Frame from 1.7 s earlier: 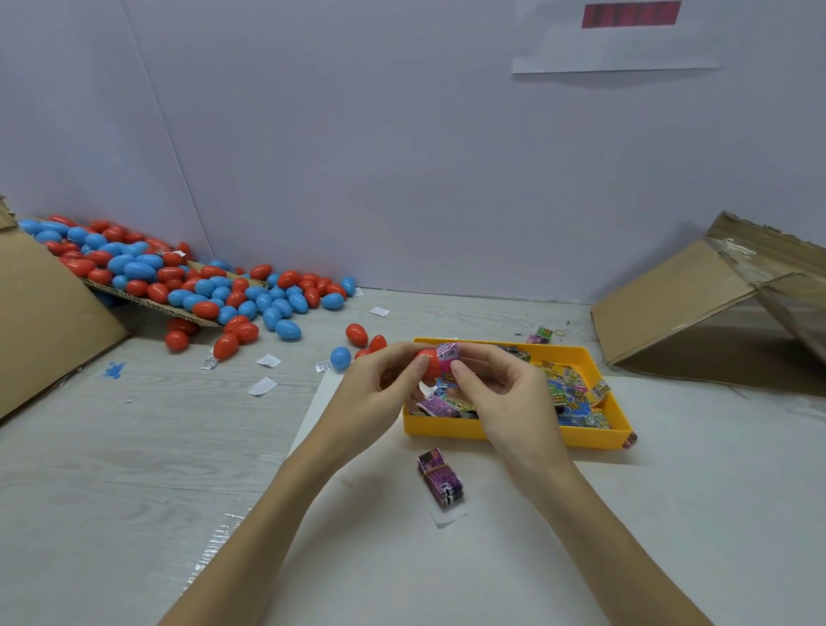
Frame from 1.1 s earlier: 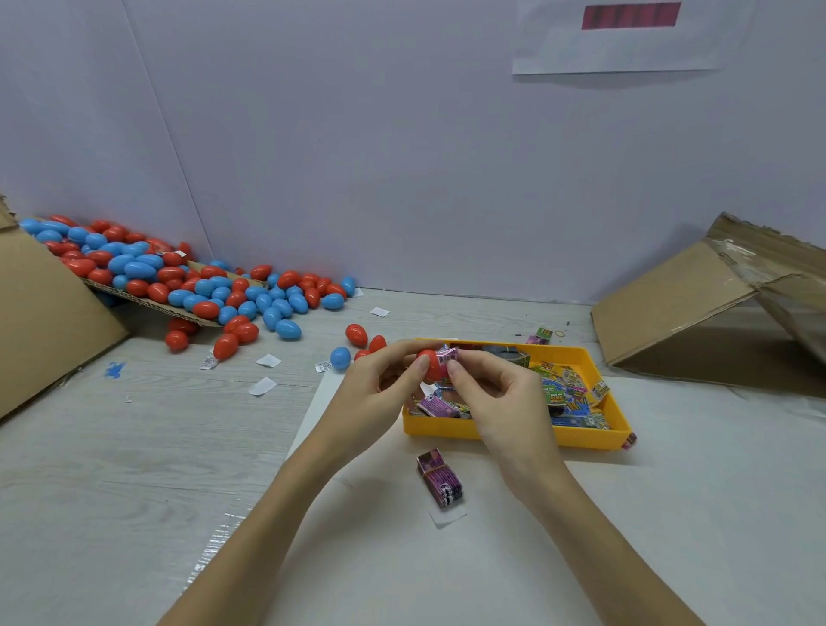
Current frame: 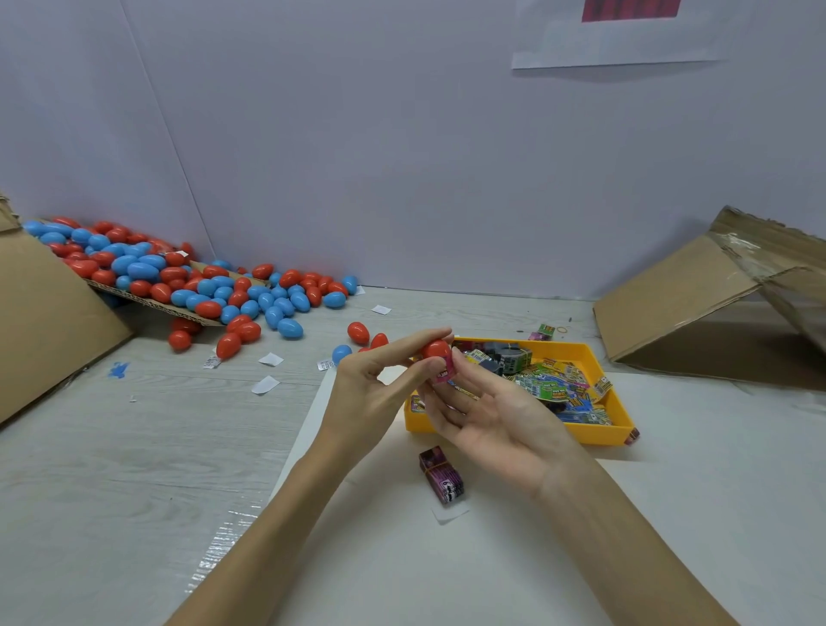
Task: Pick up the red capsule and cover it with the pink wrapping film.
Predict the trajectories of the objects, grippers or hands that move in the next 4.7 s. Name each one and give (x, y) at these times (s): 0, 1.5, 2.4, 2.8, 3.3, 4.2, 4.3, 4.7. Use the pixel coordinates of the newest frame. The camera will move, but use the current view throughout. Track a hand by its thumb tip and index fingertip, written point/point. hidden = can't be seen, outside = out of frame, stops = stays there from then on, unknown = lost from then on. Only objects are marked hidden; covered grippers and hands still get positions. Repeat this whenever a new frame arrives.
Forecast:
red capsule: (438, 356) (444, 373) (439, 354) (561, 291) outside hidden hidden hidden
pink wrapping film: (443, 374) (445, 369) (445, 351) (567, 288) outside hidden hidden hidden
red capsule: (228, 345) (228, 345) (228, 345) (228, 345) (228, 345) (240, 331) (241, 330) (446, 337)
left hand: (435, 358)/(440, 325) (437, 345)/(453, 342) (431, 348)/(446, 336) (371, 324)/(404, 321) (354, 321)/(387, 341) (265, 337)/(258, 338) (303, 339)/(302, 331) (456, 353)/(461, 329)
right hand: (446, 351)/(424, 354) (445, 345)/(418, 358) (438, 354)/(422, 350) (561, 292)/(530, 292) (584, 284)/(556, 277) (474, 347)/(456, 364) (473, 349)/(454, 363) (449, 373)/(452, 311)

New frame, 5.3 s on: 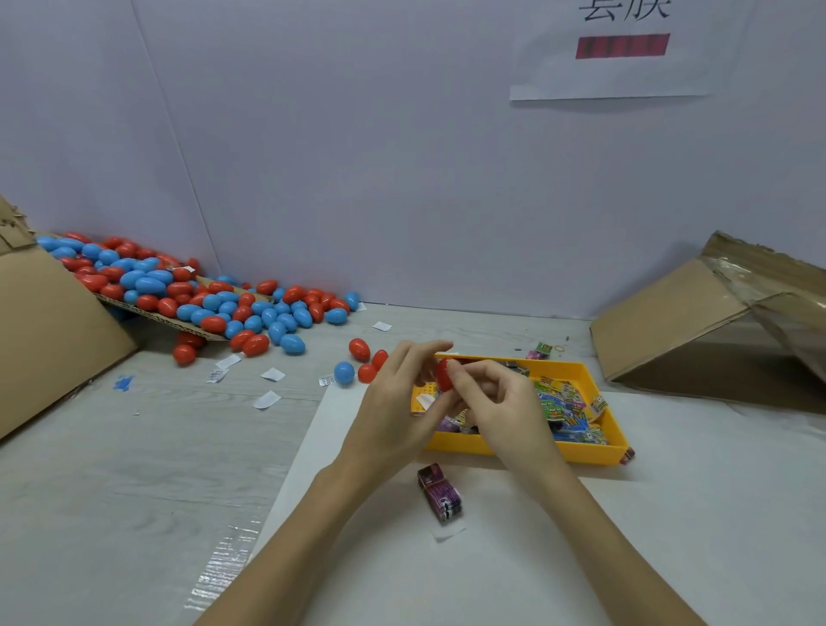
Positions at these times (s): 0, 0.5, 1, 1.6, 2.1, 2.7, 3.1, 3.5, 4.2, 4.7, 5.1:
red capsule: (445, 374) (454, 370) (405, 351) (415, 356) (417, 357) (429, 358) (446, 370) (447, 377) (440, 365) (440, 362) (424, 373)
pink wrapping film: (448, 425) (448, 425) (435, 419) (439, 416) (453, 408) (470, 376) (476, 378) (473, 378) (462, 364) (460, 359) (477, 363)
left hand: (459, 387)/(450, 342) (458, 389)/(446, 344) (408, 360)/(400, 333) (416, 366)/(410, 338) (420, 367)/(413, 338) (429, 366)/(425, 340) (446, 383)/(445, 353) (449, 384)/(450, 357) (441, 367)/(441, 338) (448, 374)/(437, 345) (413, 361)/(433, 365)
right hand: (454, 361)/(447, 373) (457, 371)/(453, 357) (430, 404)/(436, 433) (435, 401)/(433, 417) (457, 396)/(457, 385) (473, 373)/(474, 366) (479, 361)/(480, 358) (472, 364)/(471, 366) (460, 366)/(474, 344) (460, 367)/(462, 350) (474, 366)/(467, 362)

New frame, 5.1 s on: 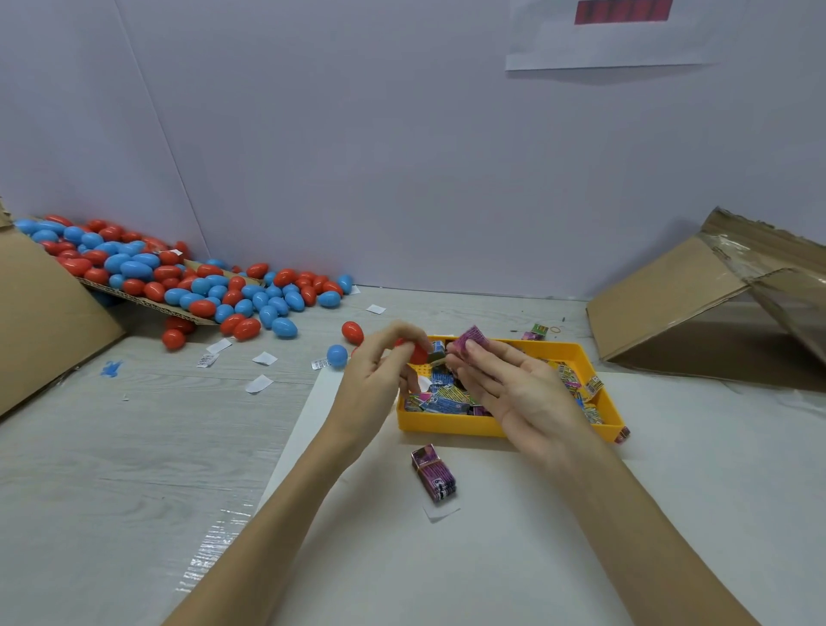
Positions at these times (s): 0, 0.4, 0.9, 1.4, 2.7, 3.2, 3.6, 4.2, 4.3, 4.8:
red capsule: (416, 352) (422, 358) (428, 353) (445, 355) (445, 348) (442, 339) (440, 340) (442, 349) (443, 349) (452, 356)
pink wrapping film: (470, 342) (458, 349) (466, 362) (474, 357) (463, 342) (456, 351) (448, 360) (446, 358) (446, 358) (452, 349)
left hand: (406, 342)/(427, 346) (442, 356)/(446, 357) (429, 352)/(445, 340) (446, 356)/(445, 339) (443, 356)/(443, 329) (439, 343)/(440, 312) (448, 352)/(441, 302) (436, 350)/(437, 320) (435, 350)/(438, 322) (442, 347)/(450, 325)
right hand: (468, 346)/(461, 342) (457, 350)/(457, 337) (467, 352)/(466, 358) (476, 339)/(469, 351) (464, 340)/(461, 334) (459, 339)/(444, 342) (446, 343)/(420, 353) (447, 340)/(426, 354) (446, 340)/(426, 356) (454, 331)/(428, 349)

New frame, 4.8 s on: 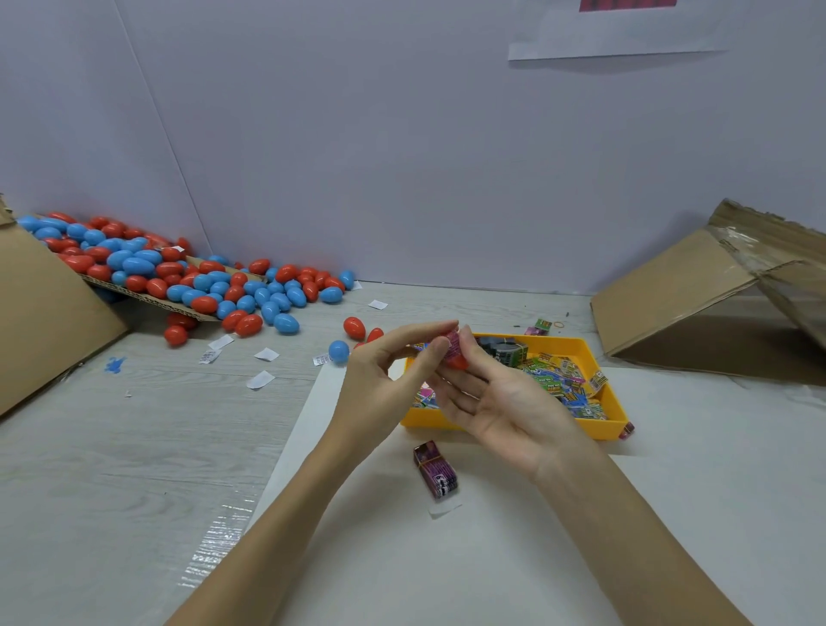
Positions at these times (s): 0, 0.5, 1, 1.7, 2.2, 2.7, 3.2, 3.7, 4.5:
red capsule: (453, 351) (445, 348) (443, 346) (432, 349) (441, 346) (444, 346) (789, 247) hidden hidden
pink wrapping film: (453, 345) (444, 347) (443, 346) (441, 347) (450, 345) (452, 344) (785, 246) hidden hidden
blue capsule: (287, 323) (287, 323) (287, 323) (287, 323) (287, 323) (287, 323) (287, 323) (287, 323) (406, 329)
left hand: (443, 342)/(451, 320) (448, 360)/(442, 325) (452, 359)/(436, 326) (440, 363)/(436, 331) (435, 360)/(437, 320) (439, 357)/(442, 316) (379, 318)/(394, 320) (346, 343)/(338, 331) (422, 330)/(407, 311)
right hand: (455, 326)/(428, 344) (463, 338)/(434, 348) (465, 329)/(434, 339) (437, 348)/(426, 331) (448, 342)/(439, 335) (452, 343)/(436, 341) (742, 246)/(703, 210) (481, 337)/(459, 359) (485, 345)/(465, 340)

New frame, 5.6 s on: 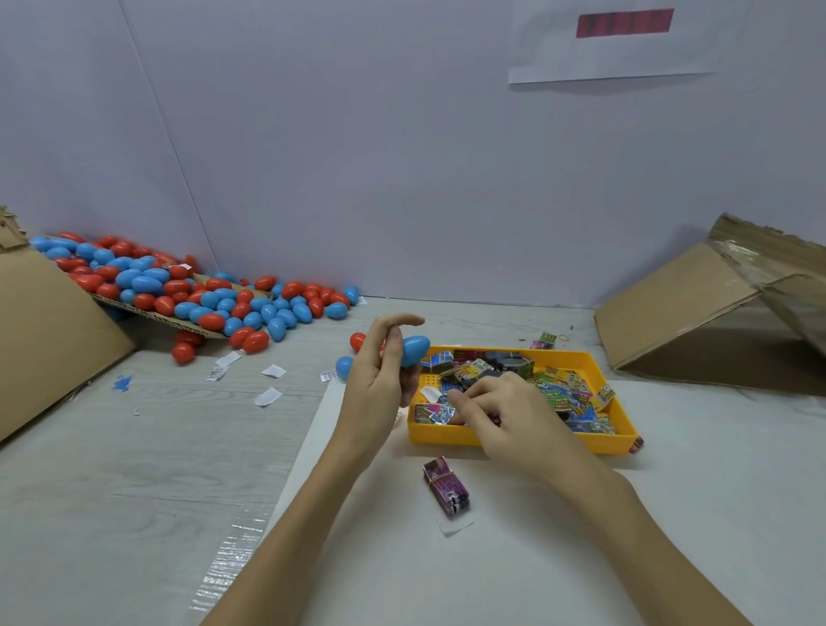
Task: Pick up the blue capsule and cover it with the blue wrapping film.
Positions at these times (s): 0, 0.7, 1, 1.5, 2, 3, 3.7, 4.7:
blue capsule: (413, 350) (421, 358) (413, 373) (402, 372) (413, 367) (422, 388) (453, 376) (460, 360)
blue wrapping film: (457, 412) (464, 380) (464, 374) (459, 359) (477, 375) (472, 392) (477, 369) (468, 349)
left hand: (397, 329)/(419, 322) (409, 336)/(429, 346) (408, 344)/(425, 365) (445, 362)/(443, 359) (445, 372)/(455, 361) (463, 390)/(462, 377) (468, 379)/(444, 361) (461, 365)/(460, 348)
right hand: (450, 394)/(447, 425) (472, 376)/(470, 374) (478, 376)/(469, 371) (484, 359)/(478, 351) (499, 343)/(472, 361) (475, 385)/(475, 383) (489, 349)/(479, 359) (482, 357)/(478, 341)

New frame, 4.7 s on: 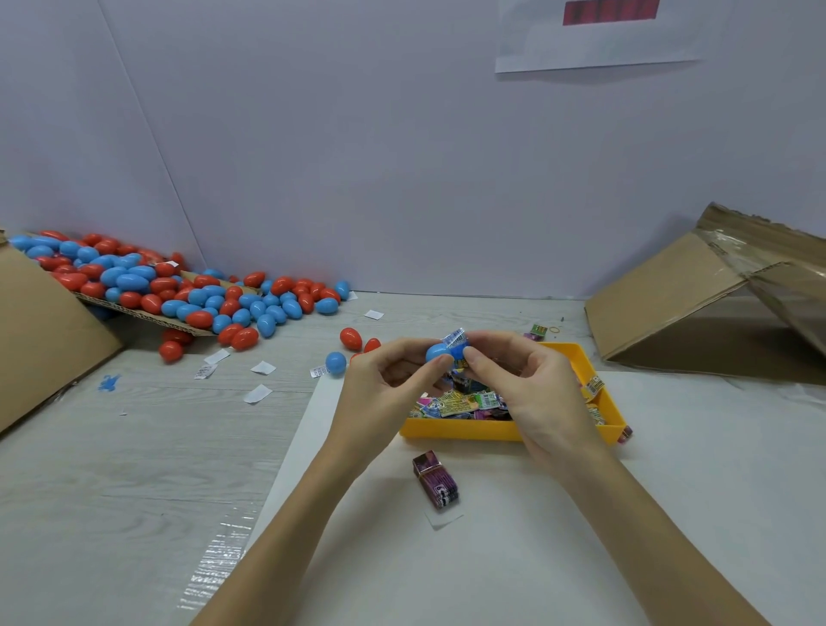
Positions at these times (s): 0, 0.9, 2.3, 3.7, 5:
blue wrapping film: (456, 342) (451, 348) (454, 361) (445, 350) hidden
left hand: (448, 358)/(447, 341) (440, 353)/(435, 331) (440, 348)/(455, 325) (429, 342)/(440, 322) (342, 376)/(343, 357)
right hand: (470, 350)/(465, 334) (459, 355)/(457, 337) (457, 344)/(429, 348) (443, 358)/(439, 346) (504, 352)/(479, 354)

